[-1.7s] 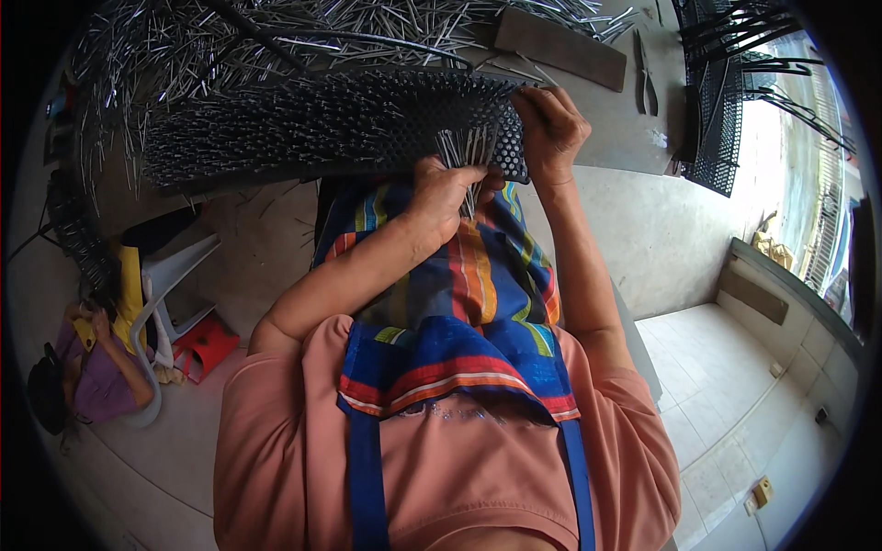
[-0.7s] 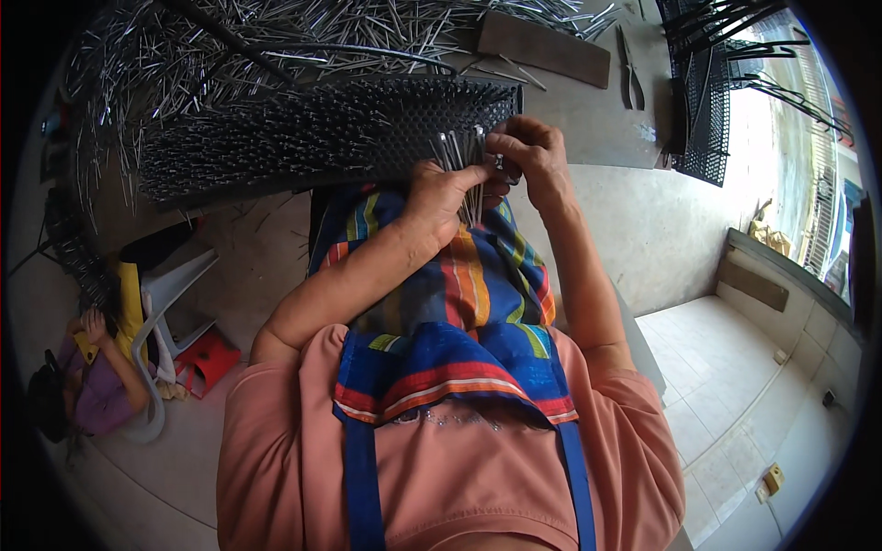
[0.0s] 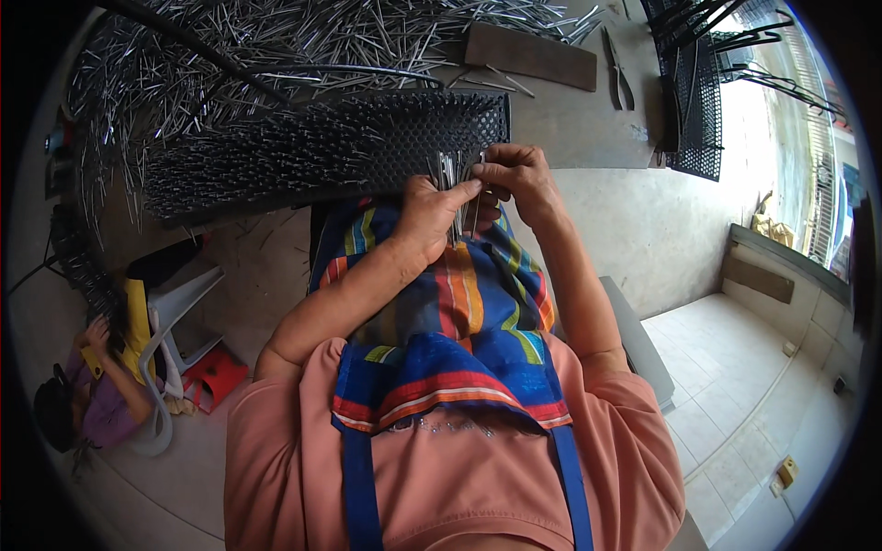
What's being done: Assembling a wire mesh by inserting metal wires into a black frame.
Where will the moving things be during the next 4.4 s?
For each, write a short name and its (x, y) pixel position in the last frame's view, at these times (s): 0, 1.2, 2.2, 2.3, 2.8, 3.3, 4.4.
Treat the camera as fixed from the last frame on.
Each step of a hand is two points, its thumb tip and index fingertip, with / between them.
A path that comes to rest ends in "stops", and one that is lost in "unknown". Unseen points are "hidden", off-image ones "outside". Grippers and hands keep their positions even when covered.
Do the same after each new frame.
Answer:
small bundle of thin metal wires: (458, 182) (438, 201) (444, 188) (443, 186) (440, 186) (437, 184) (435, 181)
left hand: (479, 179)/(487, 177) (455, 207)/(460, 198) (462, 198)/(466, 187) (461, 196)/(464, 185) (458, 195)/(461, 183) (455, 195)/(458, 184) (453, 190)/(459, 184)
right hand: (479, 165)/(486, 170) (530, 104)/(535, 100) (517, 98)/(521, 90) (515, 95)/(517, 88) (507, 107)/(511, 90) (510, 108)/(511, 98) (513, 95)/(517, 90)

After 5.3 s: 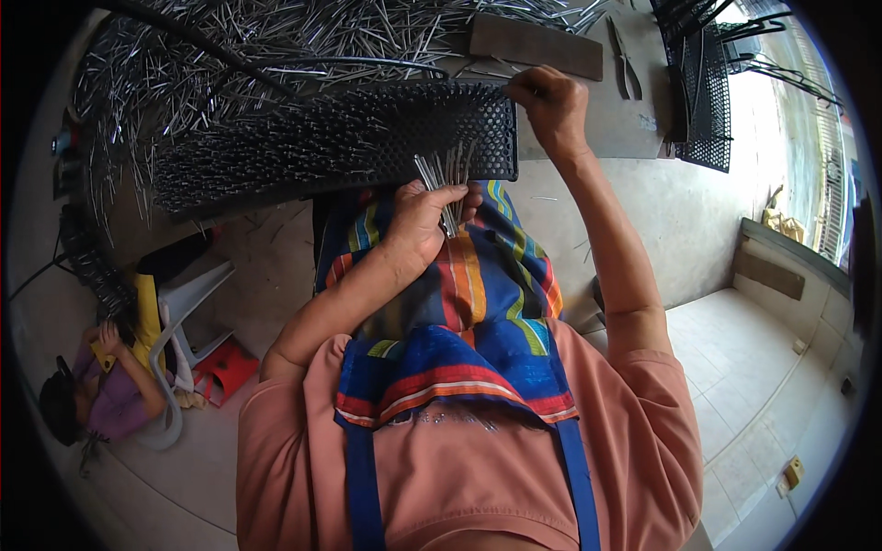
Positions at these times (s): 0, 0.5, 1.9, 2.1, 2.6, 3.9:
left hand: (463, 187)/(465, 175) (475, 181)/(477, 169) (447, 178)/(450, 167) (449, 169)/(453, 155) (457, 171)/(463, 162) (460, 162)/(471, 153)
right hand: (511, 89)/(517, 84) (473, 150)/(474, 144) (459, 93)/(461, 85) (455, 133)/(458, 132) (493, 87)/(497, 83) (521, 92)/(525, 91)

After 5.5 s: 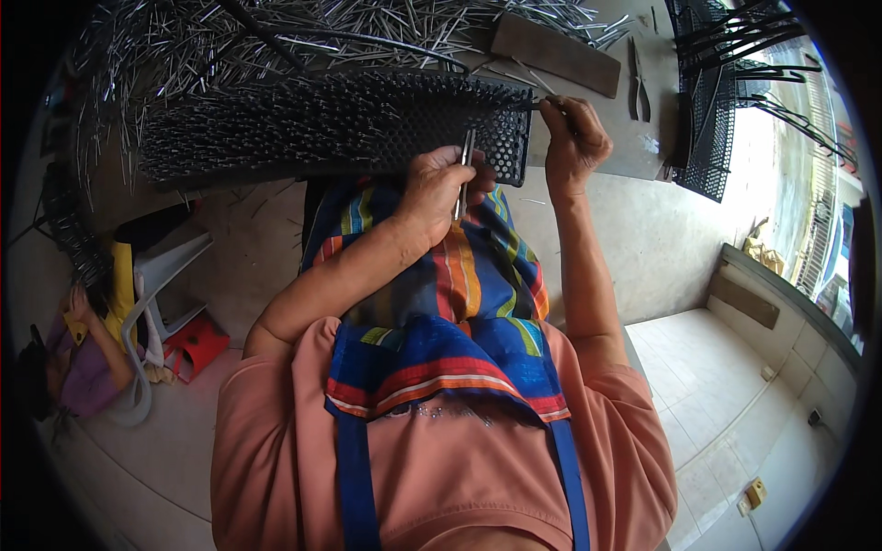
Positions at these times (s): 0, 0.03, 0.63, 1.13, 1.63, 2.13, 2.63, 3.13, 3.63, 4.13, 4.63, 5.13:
left hand: (470, 169)/(484, 158) (470, 170)/(483, 158) (472, 170)/(484, 160) (469, 168)/(480, 159) (474, 167)/(486, 164) (458, 163)/(471, 175) (448, 163)/(452, 160) (446, 161)/(450, 155) (439, 173)/(445, 165) (449, 201)/(453, 194) (493, 6)/outside (429, 18)/outside
right hand: (548, 105)/(552, 102) (547, 105)/(552, 101) (530, 109)/(536, 105) (530, 100)/(534, 95) (504, 125)/(506, 117) (461, 135)/(465, 132) (465, 92)/(466, 88) (439, 95)/(440, 87) (434, 102)/(436, 95) (459, 102)/(461, 84) (563, 122)/(566, 118) (539, 128)/(540, 124)

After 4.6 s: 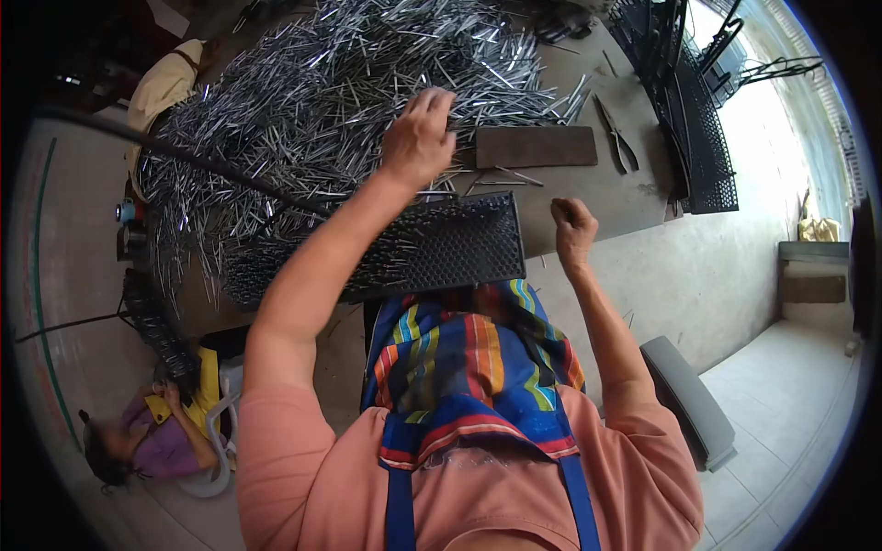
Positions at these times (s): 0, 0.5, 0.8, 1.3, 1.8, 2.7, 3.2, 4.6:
thick bundle of thin metal wires: hidden hidden hidden (428, 120) (401, 80) (422, 88) (485, 162) (463, 345)
left hand: (452, 138)/(451, 99) (427, 151)/(438, 102) (423, 140)/(448, 100) (432, 128)/(443, 106) (416, 66)/(407, 63) (437, 75)/(426, 73) (501, 164)/(508, 157) (478, 363)/(485, 340)
right hand: (556, 207)/(558, 203) (541, 219)/(541, 215) (540, 220)/(540, 215) (541, 222)/(540, 214) (470, 138)/(487, 99) (457, 75)/(435, 86) (491, 85)/(449, 101) (485, 282)/(458, 279)

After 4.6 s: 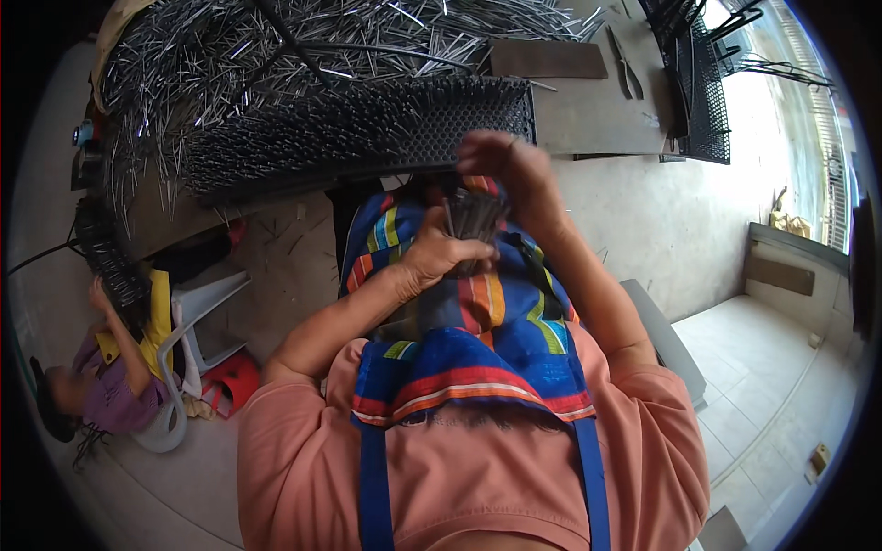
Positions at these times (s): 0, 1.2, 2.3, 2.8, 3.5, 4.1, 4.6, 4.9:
thick bundle of thin metal wires: (473, 227) (432, 49) (451, 172) (449, 163) (452, 170) (454, 175) (457, 170) (443, 164)
left hand: (490, 249)/(497, 224) (450, 42)/(454, 41) (478, 178)/(474, 167) (476, 164)/(472, 159) (475, 171)/(473, 163) (477, 175)/(474, 166) (478, 173)/(478, 170) (473, 172)/(469, 162)
right hand: (513, 146)/(475, 148) (545, 36)/(541, 42) (504, 97)/(503, 93) (484, 91)/(482, 85) (460, 84)/(461, 77) (491, 137)/(493, 140) (498, 89)/(500, 84) (517, 102)/(517, 105)

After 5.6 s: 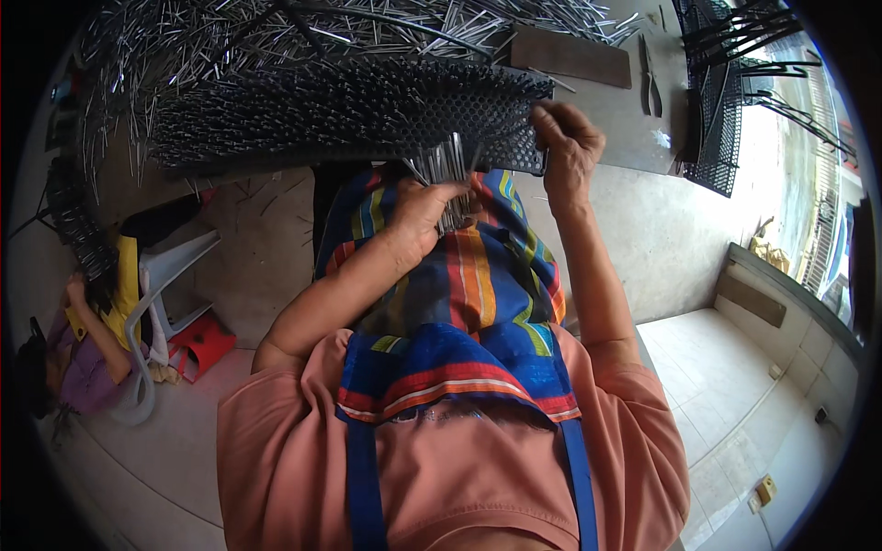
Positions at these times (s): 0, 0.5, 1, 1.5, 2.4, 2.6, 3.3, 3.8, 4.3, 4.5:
thick bundle of thin metal wires: (446, 174) (454, 169) (458, 165) (458, 168) (463, 168) (467, 169) (469, 172) (465, 172) (477, 178) (458, 179)
left hand: (472, 185)/(471, 174) (480, 178)/(479, 175) (482, 181)/(479, 171) (481, 175)/(479, 164) (485, 182)/(485, 173) (489, 184)/(493, 172) (489, 186)/(490, 179) (488, 185)/(489, 176) (499, 192)/(501, 174) (491, 193)/(490, 180)
right hand: (528, 113)/(525, 112) (514, 93)/(516, 84) (499, 106)/(499, 95) (496, 78)/(498, 67) (518, 90)/(522, 79) (513, 109)/(513, 103) (540, 93)/(542, 87) (523, 93)/(521, 80) (512, 142)/(514, 141) (547, 123)/(547, 127)

